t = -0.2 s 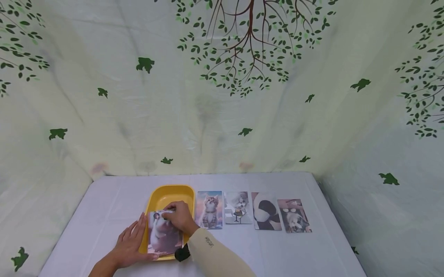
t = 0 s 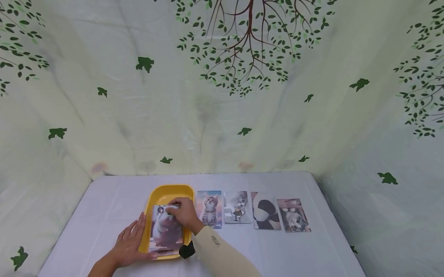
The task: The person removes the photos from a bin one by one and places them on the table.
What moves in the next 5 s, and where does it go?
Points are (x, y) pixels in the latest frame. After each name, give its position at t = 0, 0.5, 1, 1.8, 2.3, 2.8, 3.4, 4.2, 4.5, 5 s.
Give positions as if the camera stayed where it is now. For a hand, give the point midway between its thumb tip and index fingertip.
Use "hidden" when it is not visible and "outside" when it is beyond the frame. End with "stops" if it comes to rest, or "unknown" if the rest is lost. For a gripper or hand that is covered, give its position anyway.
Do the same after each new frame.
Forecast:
photo of a chubby hamster: (166, 229) (180, 215) (203, 222) (211, 253) stops
right hand: (160, 208) (179, 194) (201, 201) (205, 230) (202, 231) (200, 222) (164, 208) (160, 209) stops

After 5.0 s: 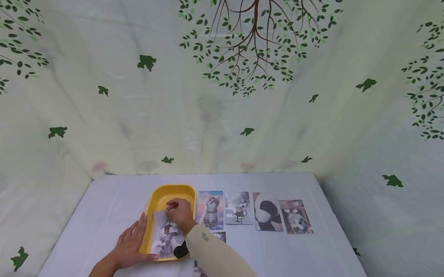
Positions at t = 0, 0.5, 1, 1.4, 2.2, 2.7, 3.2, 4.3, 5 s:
pale gray photo with pink corner: (167, 234) (166, 232) (169, 228) (179, 219) (243, 241) (250, 258) (249, 258) (246, 255) (246, 255)
right hand: (160, 209) (157, 210) (164, 203) (181, 193) (236, 217) (239, 232) (239, 232) (164, 210) (163, 209)

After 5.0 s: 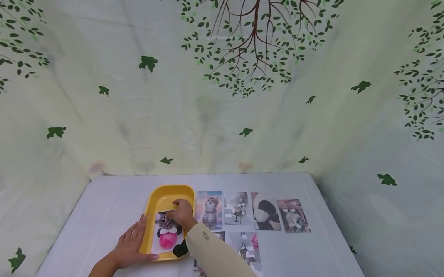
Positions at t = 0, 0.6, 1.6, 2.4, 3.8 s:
photo of tabby cat with pink pompom: (168, 232) (166, 232) (164, 234) (177, 220) (279, 254)
right hand: (163, 209) (162, 213) (156, 215) (179, 197) (267, 228)

